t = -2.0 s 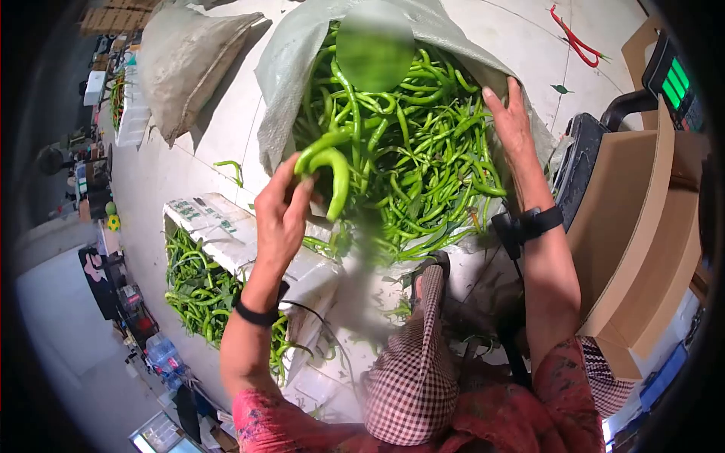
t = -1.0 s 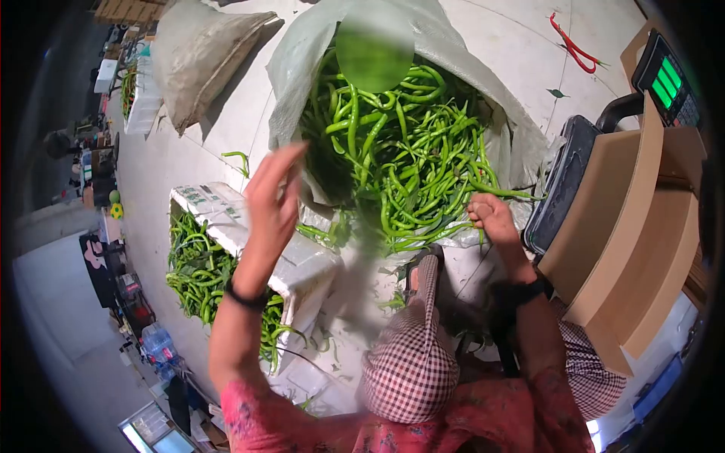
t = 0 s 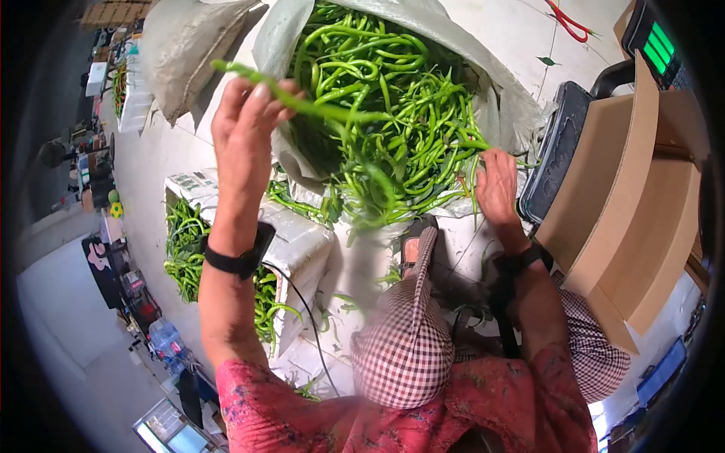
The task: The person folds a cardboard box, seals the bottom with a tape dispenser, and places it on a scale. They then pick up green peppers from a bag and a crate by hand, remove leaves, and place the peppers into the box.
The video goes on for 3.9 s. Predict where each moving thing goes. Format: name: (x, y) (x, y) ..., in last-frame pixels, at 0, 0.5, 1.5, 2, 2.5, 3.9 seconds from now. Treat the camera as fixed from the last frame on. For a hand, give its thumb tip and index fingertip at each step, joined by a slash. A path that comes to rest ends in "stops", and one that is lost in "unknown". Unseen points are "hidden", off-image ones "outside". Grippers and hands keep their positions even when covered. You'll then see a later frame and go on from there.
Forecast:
large bunch of green peppers: hidden hidden (401, 167) (413, 162) (421, 167) (440, 200)
left hand: (256, 91)/(265, 81) (179, 276)/(174, 266) (376, 180)/(350, 161) (403, 180)/(382, 155) (418, 178)/(404, 152) (437, 211)/(433, 186)
right hand: (484, 171)/(485, 155) (500, 179)/(498, 171) (474, 176)/(482, 167) (449, 175)/(449, 168) (451, 163)/(448, 150) (461, 203)/(453, 202)

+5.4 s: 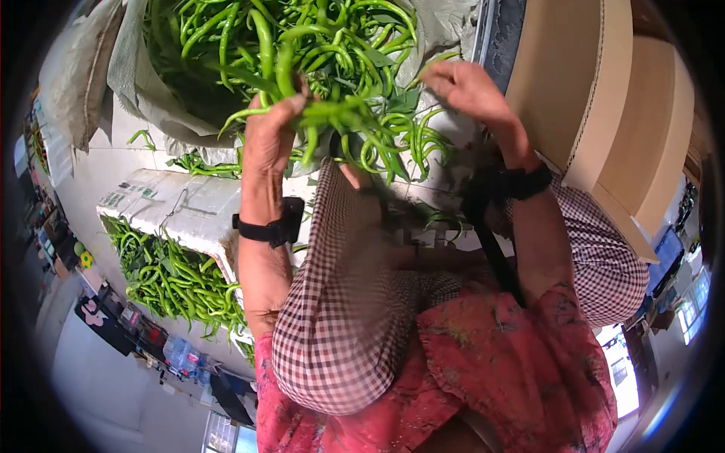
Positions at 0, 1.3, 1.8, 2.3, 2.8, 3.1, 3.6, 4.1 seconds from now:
large bunch of green peppers: (297, 100) (372, 138) (318, 127) (222, 145) (223, 154) (226, 158) (229, 158) (231, 154)
few curly green peppers: hidden hidden (460, 205) (460, 205) (460, 205) (406, 206) (419, 365) (425, 305)
left hand: (303, 96)/(302, 78) (391, 144)/(382, 131) (325, 141)/(320, 115) (219, 151)/(218, 116) (217, 156)/(212, 130) (222, 158)/(217, 131) stops
right hand: (428, 89)/(417, 78) (389, 159)/(389, 145) (332, 207)/(325, 167) (432, 145)/(436, 140) (428, 160)/(423, 155) (416, 183)/(412, 179) (420, 165)/(406, 166) (421, 153)/(405, 151)

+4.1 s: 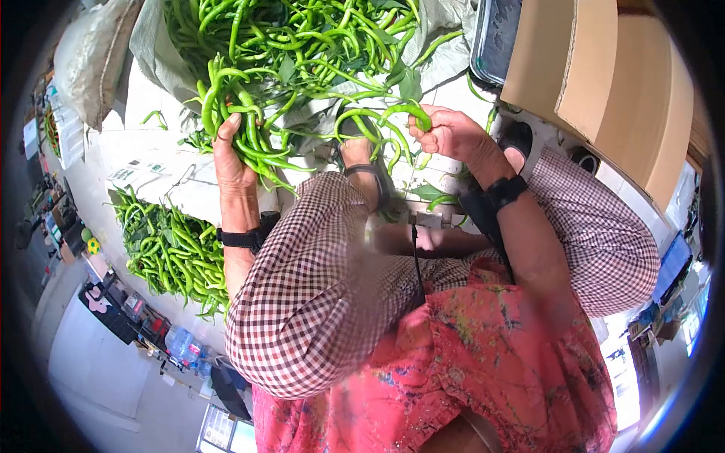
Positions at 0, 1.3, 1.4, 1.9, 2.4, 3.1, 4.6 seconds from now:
large bunch of green peppers: (239, 119) (137, 163) (112, 196) hidden outside outside (337, 419)
few curly green peppers: (399, 119) outside outside hidden outside (556, 451) hidden
left hand: (235, 118)/(233, 98) (127, 181)/(130, 134) (99, 218)/(95, 154) unknown
right hand: (425, 121)/(409, 120) (423, 124)/(396, 124) (427, 138)/(396, 136) (516, 231)/(470, 199) (544, 284)/(508, 258) (570, 278)/(520, 255) (525, 292)/(544, 189)

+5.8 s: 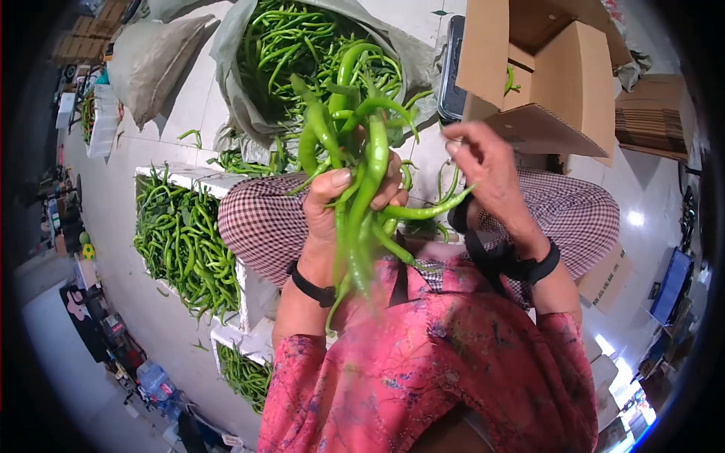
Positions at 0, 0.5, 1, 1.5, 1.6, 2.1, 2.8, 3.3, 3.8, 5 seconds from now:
large bunch of green peppers: (357, 170) (364, 179) (358, 161) (362, 159) (358, 158) (370, 147) (367, 144) (382, 139) (360, 143) (369, 157)
thin wavy green pepper: hidden (394, 119) (480, 102) (507, 101) (541, 95) hidden hidden hidden hidden hidden
pair of slim green peppers: hidden hidden hidden hidden hidden hidden (427, 151) (449, 152) (452, 126) (492, 63)
left hand: (335, 175)/(373, 132) (345, 191)/(396, 118) (338, 175)/(379, 110) (345, 169)/(383, 114) (340, 171)/(379, 113) (363, 145)/(383, 125) (369, 133)/(381, 120) (397, 146)/(394, 130) (355, 137)/(363, 106) (354, 137)/(379, 116)
right hand: (447, 163)/(442, 139) (417, 158)/(417, 144) (483, 93)/(466, 104) (519, 78)/(494, 78) (546, 68)/(520, 63) (462, 150)/(464, 141) (421, 130)/(408, 135) (437, 130)/(431, 131) (458, 150)/(452, 147) (489, 88)/(478, 89)

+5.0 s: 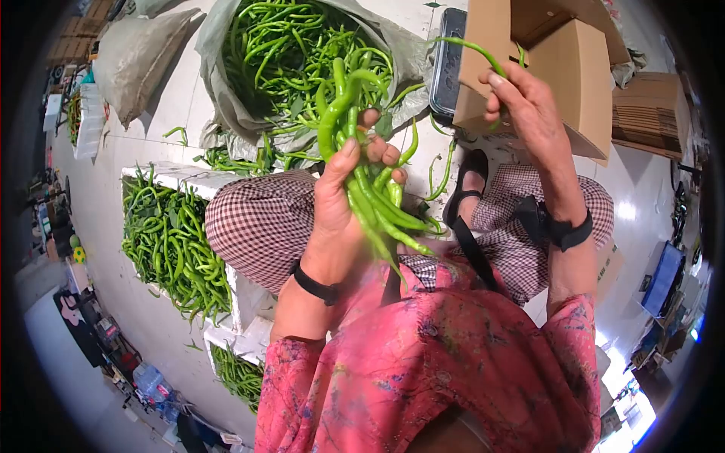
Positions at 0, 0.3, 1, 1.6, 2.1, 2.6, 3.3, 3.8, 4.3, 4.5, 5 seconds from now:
large bunch of green peppers: (362, 159) (364, 153) (371, 135) (380, 150) (370, 159) (351, 156) (369, 147) (386, 156) (368, 169) (367, 164) (370, 161)
pair of slim green peppers: (489, 59) (517, 75) (517, 75) (517, 75) (517, 75) (517, 75) (517, 75) (517, 75) (517, 75) hidden hidden
handful of long green peppers: hidden hidden hidden hidden (424, 151) (412, 157) (426, 182) (427, 213) (476, 122) (468, 77) (523, 56)
left hand: (347, 138)/(373, 114) (363, 136)/(373, 124) (394, 141)/(397, 129) (364, 125)/(379, 116) (338, 122)/(352, 111) (314, 120)/(333, 110) (355, 125)/(366, 102) (361, 124)/(387, 102) (347, 120)/(371, 109) stops
right hand: (489, 86)/(477, 87) (483, 163)/(483, 142) (411, 149)/(394, 152) (400, 164)/(396, 132) (426, 164)/(405, 140) (412, 189)/(395, 161) (441, 213)/(431, 177) (470, 247)/(439, 216) (495, 116)/(468, 114) (472, 118)/(465, 90) (541, 89)/(521, 34)

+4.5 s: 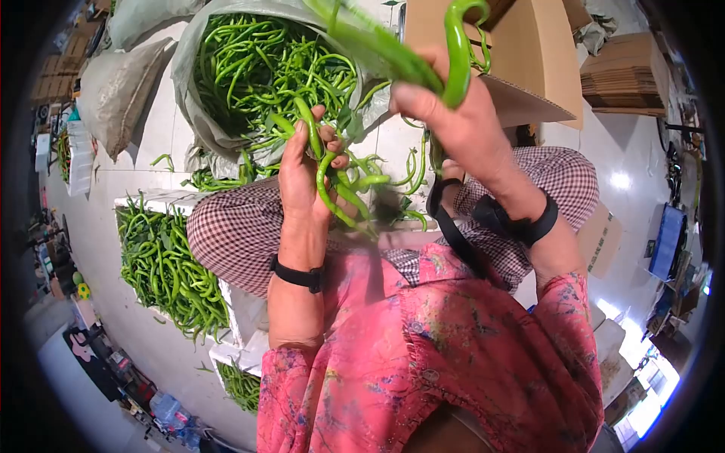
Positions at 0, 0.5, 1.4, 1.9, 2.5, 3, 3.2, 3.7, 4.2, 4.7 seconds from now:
large bunch of green peppers: (325, 162) (325, 158) (330, 168) (316, 174) (343, 166) (365, 152) (366, 147) (389, 123) (387, 122) (59, 211)
handful of long green peppers: (413, 62) (465, 30) (511, 5) (474, 55) (474, 55) (474, 55) (474, 55) (474, 55) (474, 55) hidden
pair of long green peppers: hidden hidden hidden hidden hidden (393, 186) (409, 182) (419, 150) (444, 154) (482, 112)
left hand: (298, 125)/(320, 110) (300, 126)/(321, 110) (303, 128)/(328, 114) (282, 130)/(305, 110) (317, 133)/(339, 118) (371, 140)/(379, 129) (377, 141)/(385, 130) (404, 166)/(406, 148) (394, 162)/(402, 145) (99, 245)/(89, 223)
right hand: (400, 95)/(393, 71) (464, 50)/(444, 5) (510, 17)/outside (424, 104)/(419, 83) (388, 209)/(380, 184) (395, 179)/(397, 178) (402, 175)/(404, 176) (407, 148)/(404, 142) (445, 132)/(441, 132) (508, 68)/(476, 52)

